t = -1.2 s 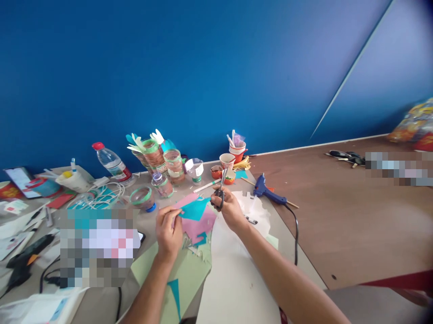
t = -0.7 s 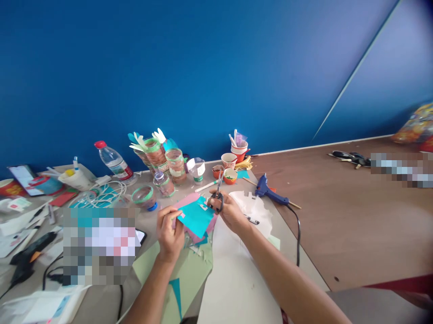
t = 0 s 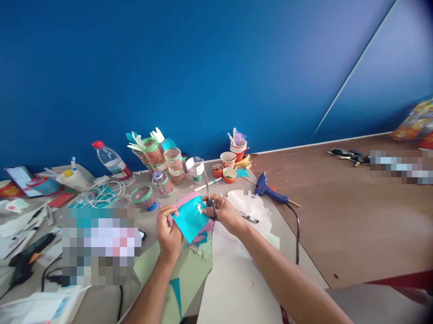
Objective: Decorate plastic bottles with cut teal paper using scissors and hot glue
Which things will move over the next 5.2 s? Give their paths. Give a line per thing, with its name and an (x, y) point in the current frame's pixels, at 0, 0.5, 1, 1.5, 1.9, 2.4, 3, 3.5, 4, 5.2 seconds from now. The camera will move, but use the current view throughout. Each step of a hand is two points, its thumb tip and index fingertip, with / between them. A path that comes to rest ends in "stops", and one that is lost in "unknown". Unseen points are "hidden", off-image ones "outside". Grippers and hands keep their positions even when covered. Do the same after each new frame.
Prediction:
teal paper sheet with cutouts: (191, 218) (198, 204) (191, 205) (181, 201) (171, 199) (177, 198) (202, 217) (196, 209) (177, 201) (175, 204)
black-handled scissors: (209, 199) (219, 192) (217, 194) (205, 208) (199, 217) (196, 219) (212, 199) (215, 199) (209, 202) (197, 215)
left hand: (176, 212)/(175, 210) (185, 208)/(195, 209) (194, 212)/(191, 210) (184, 207)/(180, 205) (177, 204)/(174, 206) (181, 204)/(178, 209) (198, 219)/(199, 219) (198, 214)/(202, 203) (183, 205)/(180, 206) (181, 206)/(177, 210)
right hand: (203, 211)/(203, 200) (209, 200)/(213, 191) (208, 202)/(211, 193) (199, 216)/(197, 207) (194, 228)/(193, 217) (196, 230)/(192, 220) (206, 209)/(207, 198) (206, 204)/(211, 197) (204, 209)/(203, 202) (197, 227)/(196, 222)

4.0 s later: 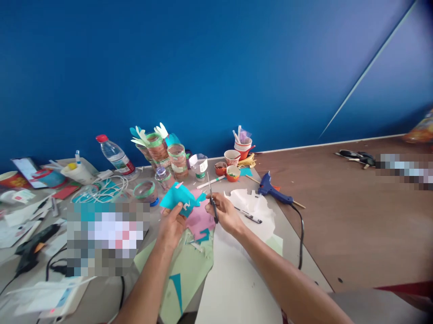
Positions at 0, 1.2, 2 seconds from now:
black-handled scissors: (212, 200) (199, 213) (202, 210)
right hand: (206, 207)/(206, 200) (199, 224)/(198, 220) (200, 221)/(199, 216)

